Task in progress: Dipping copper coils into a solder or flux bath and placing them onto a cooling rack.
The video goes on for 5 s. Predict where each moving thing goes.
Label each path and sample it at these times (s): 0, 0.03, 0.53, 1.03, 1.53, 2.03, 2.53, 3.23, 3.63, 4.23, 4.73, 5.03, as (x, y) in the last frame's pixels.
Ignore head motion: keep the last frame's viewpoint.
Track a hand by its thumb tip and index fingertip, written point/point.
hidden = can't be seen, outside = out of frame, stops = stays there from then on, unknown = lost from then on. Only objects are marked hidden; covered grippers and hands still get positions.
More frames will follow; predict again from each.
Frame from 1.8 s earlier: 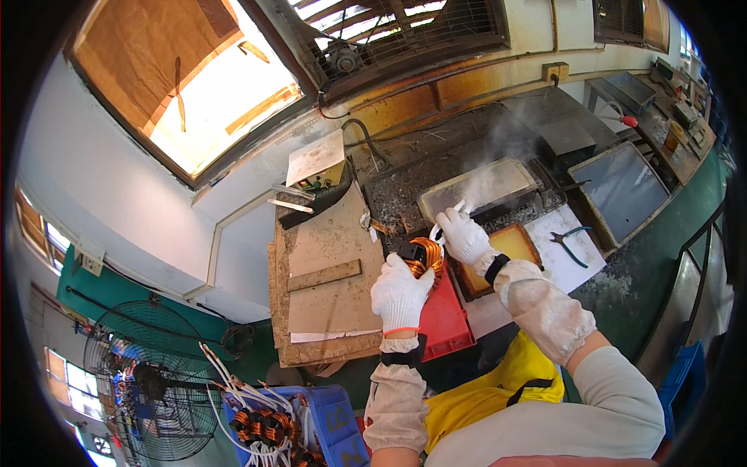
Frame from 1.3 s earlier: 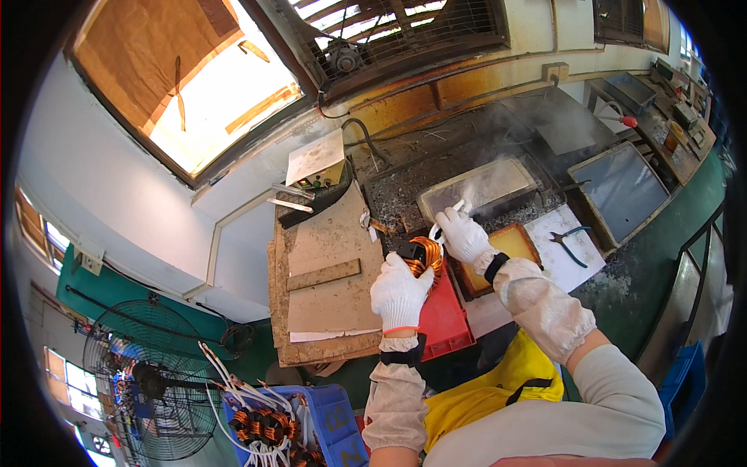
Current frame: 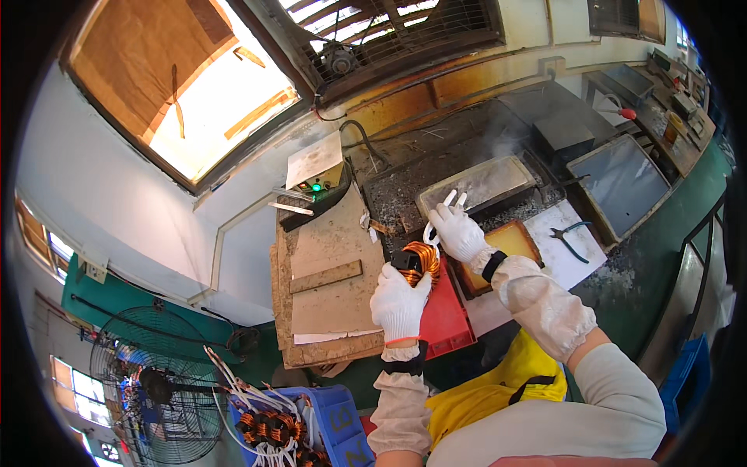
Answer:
copper coil with white leads: (417, 264) (417, 264) (416, 267) (414, 267) (414, 266) (416, 268) (409, 271) (337, 319) stops
left hand: (427, 276)/(389, 274) (427, 276)/(389, 275) (425, 280)/(390, 278) (426, 279)/(389, 279) (427, 281)/(386, 278) (429, 280)/(400, 252) (420, 277)/(398, 248) (345, 321)/(327, 306) (347, 320)/(326, 307) (352, 323)/(330, 316) (345, 321)/(324, 316) (345, 321)/(323, 317)
right hand: (441, 230)/(436, 216) (441, 230)/(436, 216) (445, 226)/(431, 204) (449, 224)/(435, 200) (443, 257)/(432, 233) (435, 295)/(441, 259) (433, 290)/(442, 259) (427, 296)/(429, 270) (429, 296)/(430, 271) (436, 290)/(432, 273) (432, 290)/(426, 282) (430, 292)/(425, 284)

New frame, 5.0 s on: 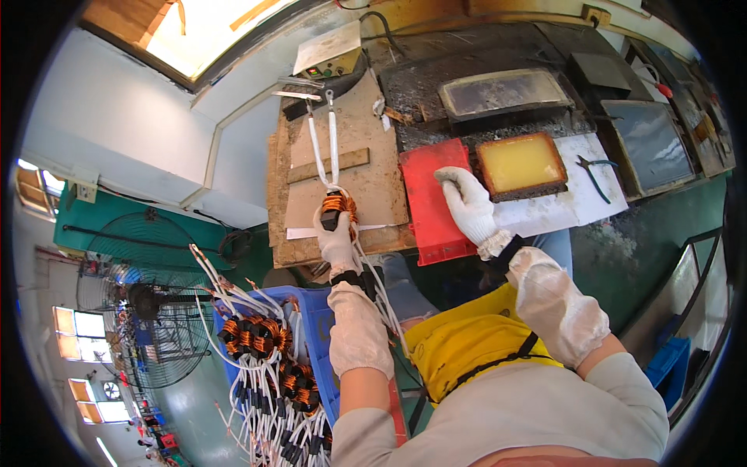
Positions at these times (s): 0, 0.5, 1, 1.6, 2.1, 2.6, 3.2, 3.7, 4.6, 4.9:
metal skimming scraper: (603, 117) (603, 117) (603, 117) (603, 117) (603, 117) (603, 117) (603, 117) (603, 117) (604, 91) (568, 61)
left hand: (345, 212)/(321, 207) (345, 213)/(316, 207) (341, 205)/(325, 198) (349, 206)/(326, 201) (348, 213)/(322, 204) (358, 205)/(337, 201) (346, 209)/(324, 196) stops
right hand: (448, 185)/(442, 175) (449, 187)/(442, 178) (449, 187)/(442, 178) (452, 187)/(446, 175) (451, 188)/(445, 177) (449, 188)/(442, 176) (590, 161)/(582, 157) (633, 125)/(631, 125) (613, 82)/(612, 86) (588, 43)/(584, 46)

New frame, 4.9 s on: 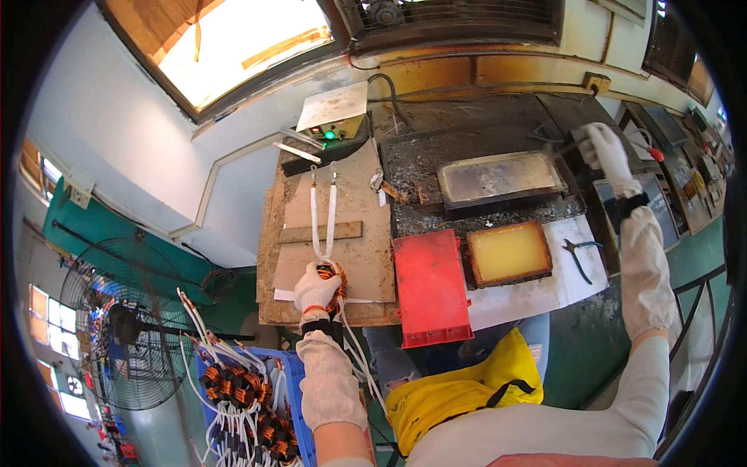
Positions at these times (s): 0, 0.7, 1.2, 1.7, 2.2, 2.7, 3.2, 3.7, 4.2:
metal skimming scraper: (567, 148) (472, 166) (499, 166) (532, 163) (548, 149) (484, 146) (522, 141) (539, 139) (535, 149)
right hand: (590, 130)/(585, 132) (486, 147)/(483, 151) (514, 146)/(512, 150) (547, 146)/(545, 150) (566, 140)/(563, 143) (510, 141)/(506, 140) (548, 141)/(545, 142) (566, 130)/(561, 134) (560, 133)/(555, 138)

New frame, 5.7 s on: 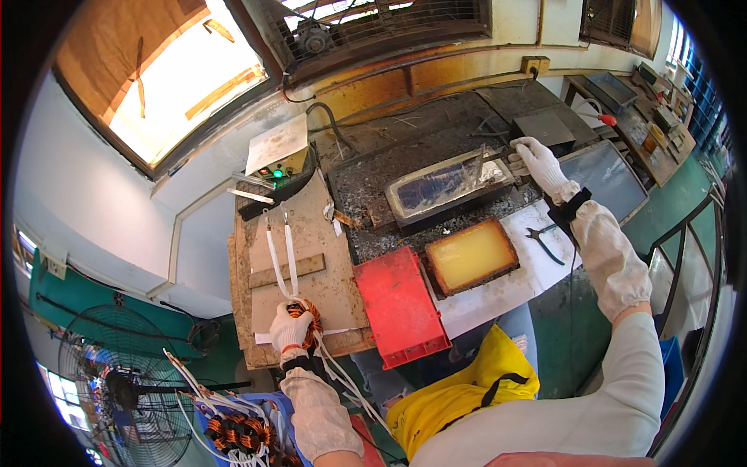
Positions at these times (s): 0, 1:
metal skimming scraper: (490, 155) (521, 159)
right hand: (520, 146)/(515, 147) (538, 149)/(532, 151)

